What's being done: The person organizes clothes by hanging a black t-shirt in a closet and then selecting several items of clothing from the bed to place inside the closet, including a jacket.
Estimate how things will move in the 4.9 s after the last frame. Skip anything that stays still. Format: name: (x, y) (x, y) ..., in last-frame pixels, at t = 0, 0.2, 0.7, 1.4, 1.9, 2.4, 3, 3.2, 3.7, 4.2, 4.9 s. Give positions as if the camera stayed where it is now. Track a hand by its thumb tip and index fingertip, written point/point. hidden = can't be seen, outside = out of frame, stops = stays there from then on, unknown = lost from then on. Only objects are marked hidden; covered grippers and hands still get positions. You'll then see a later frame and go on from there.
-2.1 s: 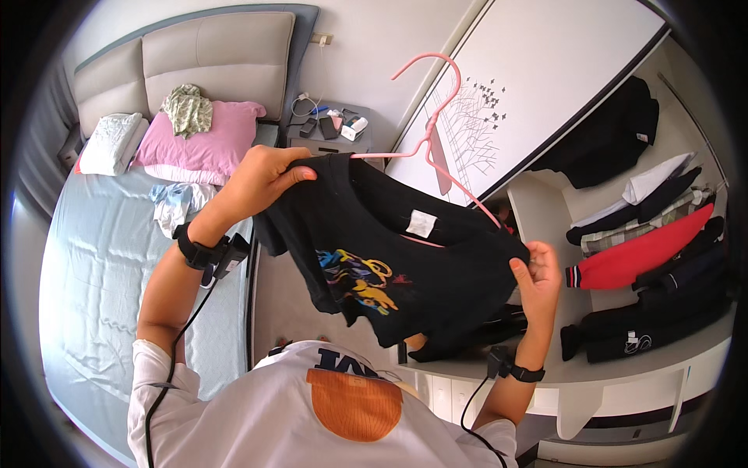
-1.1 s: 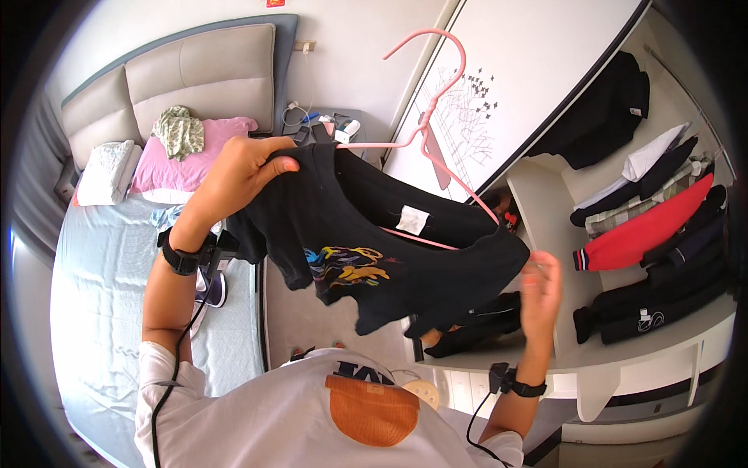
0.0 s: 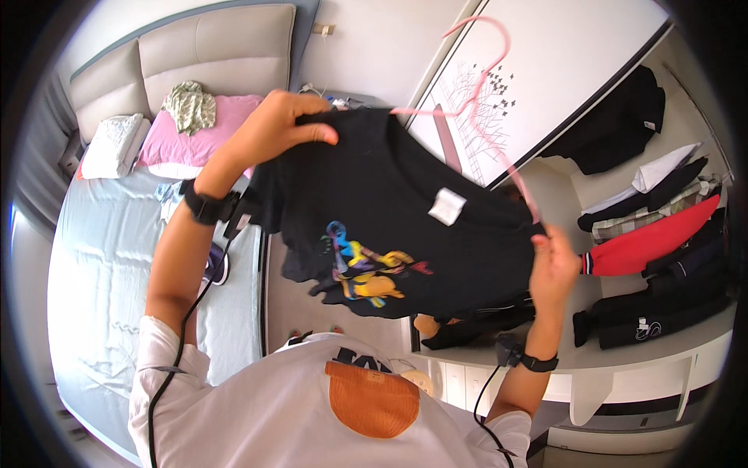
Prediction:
black t-shirt with bear print: (386, 228) (444, 208) (573, 251) (605, 230) (615, 159) (630, 179) (625, 143) (625, 143) (625, 143) hidden hidden
pink clothes hanger: (473, 108) (566, 94) (694, 166) (683, 153) (702, 129) (703, 142) hidden hidden hidden hidden hidden
white sliding wardrobe door with tree pattern: (538, 76) (538, 76) (538, 76) (538, 76) (538, 76) (538, 76) (538, 76) (532, 90) (525, 105) (532, 124) (523, 140)
left hand: (334, 139)/(328, 117) (318, 141)/(307, 132) (341, 279)/(345, 264) (313, 279)/(316, 268) (323, 245)/(321, 236) (334, 254)/(329, 248) (369, 262)/(366, 257) (338, 265)/(337, 259) (284, 314)/(284, 318) (282, 271)/(283, 275) (293, 259)/(290, 259)
right hand: (541, 233)/(542, 225) (607, 227)/(608, 222) (691, 272)/(695, 270) (694, 215)/(696, 227) (699, 143)/(699, 150) (697, 151)/(697, 154) (587, 137)/(609, 140) (542, 157)/(566, 161) (553, 179)/(563, 180) (559, 202)/(570, 210) (567, 200)/(589, 188)

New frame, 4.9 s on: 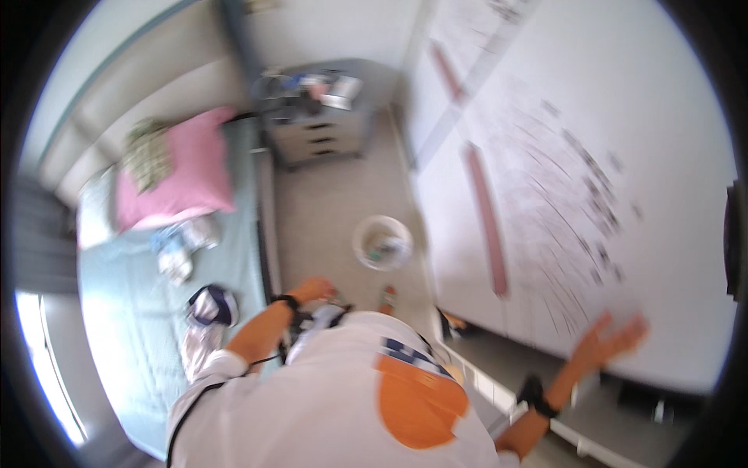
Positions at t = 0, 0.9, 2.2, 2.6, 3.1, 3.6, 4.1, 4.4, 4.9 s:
white sliding wardrobe door with tree pattern: (596, 222) (584, 242) stops
light blue and white garment: (181, 243) (181, 243) (181, 243) (181, 243) (188, 247) (118, 211) (151, 165) stops
white shirt with navy sailor collar: (207, 325) (207, 325) (207, 325) (207, 325) (207, 325) (207, 325) (207, 325) (207, 325) (187, 344)
left hand: (331, 296)/(327, 295) (310, 338)/(308, 338) (257, 375)/(261, 374) (267, 386)/(271, 384) (251, 355)/(253, 350) (230, 337)/(233, 334) (222, 323)/(224, 318) (228, 334)/(229, 329) (218, 359)/(219, 355)
right hand: (617, 312)/(641, 315) (574, 207)/(581, 182) (298, 268)/(295, 254) (231, 251)/(233, 239) (198, 246)/(206, 241) (112, 168)/(109, 170) (166, 204)/(171, 206) (198, 288)/(202, 281) (172, 307)/(171, 301)

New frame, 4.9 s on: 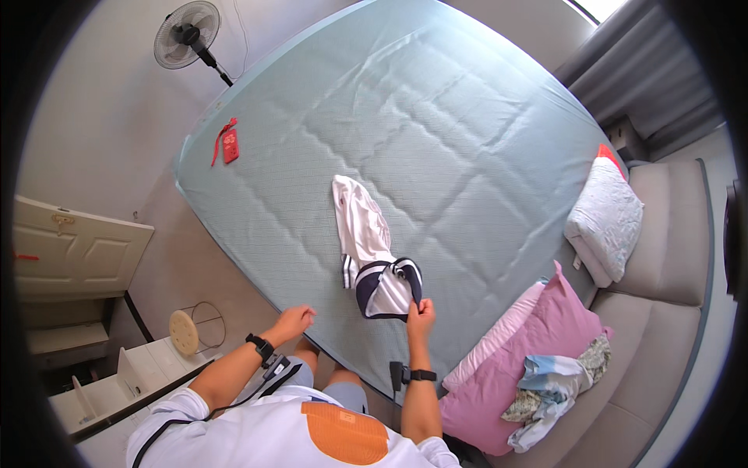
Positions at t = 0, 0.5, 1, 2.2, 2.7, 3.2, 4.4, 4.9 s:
white shirt with navy sailor collar: (374, 255) (518, 421) outside (600, 265) (487, 306) (429, 282) (497, 238) (497, 238)
left hand: (310, 313)/(315, 312) (452, 350)/(472, 335) outside unknown
right hand: (417, 304)/(422, 312) outside unknown

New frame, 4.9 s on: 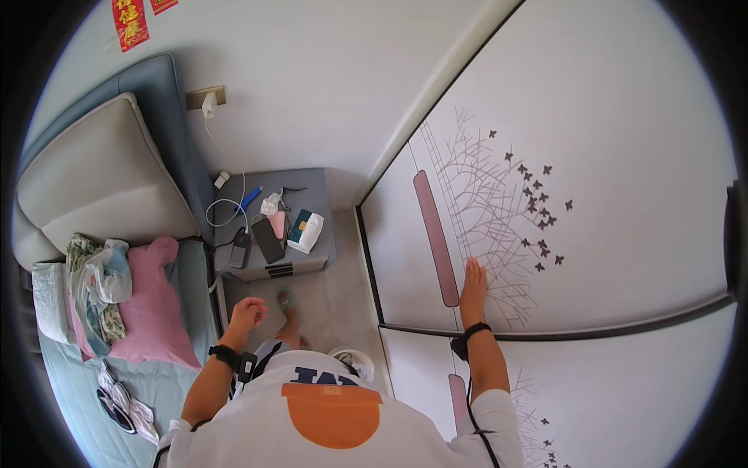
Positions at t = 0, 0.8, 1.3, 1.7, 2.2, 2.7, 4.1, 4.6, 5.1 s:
white sliding wardrobe door with tree pattern: (561, 193) (535, 143) (530, 134) (570, 152) (598, 213) (642, 253) (678, 326) (672, 351) (669, 347)
left hand: (258, 304)/(263, 301) (246, 232)/(250, 228) (260, 243)/(262, 239) (264, 208)/(267, 206) (274, 203)/(277, 202) (296, 194)/(298, 195) (334, 190)/(334, 192) (330, 187)/(332, 189) (334, 182)/(335, 184)
right hand: (470, 280)/(472, 261) (425, 133)/(426, 123) (435, 113)/(438, 115) (437, 135)/(438, 138) (427, 197)/(427, 198) (442, 229)/(442, 231) (460, 285)/(462, 286) (460, 296)/(460, 297) (464, 292)/(465, 294)

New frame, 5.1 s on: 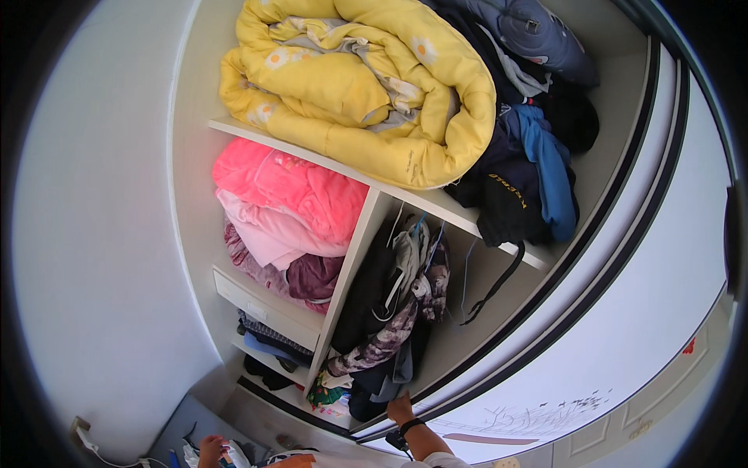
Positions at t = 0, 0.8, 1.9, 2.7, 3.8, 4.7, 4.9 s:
left hand: (218, 438)/(220, 438) (217, 424)/(221, 424) (152, 410)/(144, 402) unknown
right hand: (390, 405)/(392, 403) (389, 221)/(394, 174) unknown

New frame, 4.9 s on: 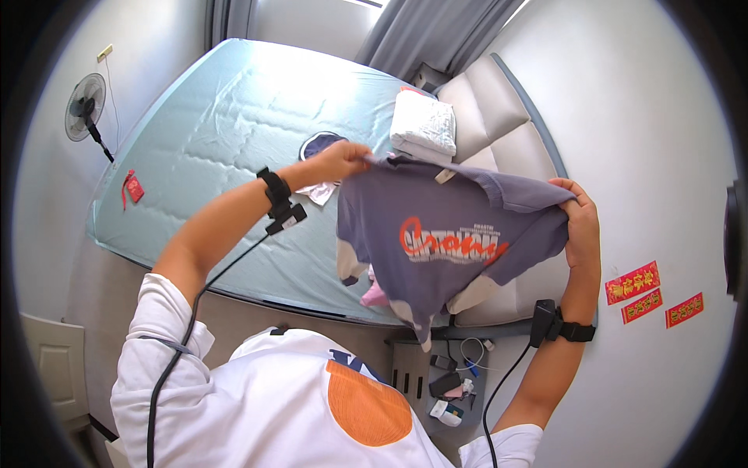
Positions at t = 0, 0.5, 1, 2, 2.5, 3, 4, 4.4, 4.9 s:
purple sweatshirt with orange lettering: (450, 240) (477, 186) (488, 180) (462, 208) (476, 234) (496, 231) (524, 212) (607, 349) (595, 360)
left hand: (367, 165)/(373, 165) (481, 68)/(477, 61) (496, 44)/(474, 38) (516, 106)/(492, 96) (461, 140)/(460, 118) (420, 145)/(409, 124) (505, 39)/(490, 36) (627, 218)/(619, 215) (618, 228)/(616, 224)
right hand: (563, 208)/(553, 188) (581, 247)/(575, 234) (609, 234)/(603, 229) (564, 240)/(559, 236) (601, 224)/(586, 227) (619, 230)/(610, 231) (658, 262)/(642, 252) unknown

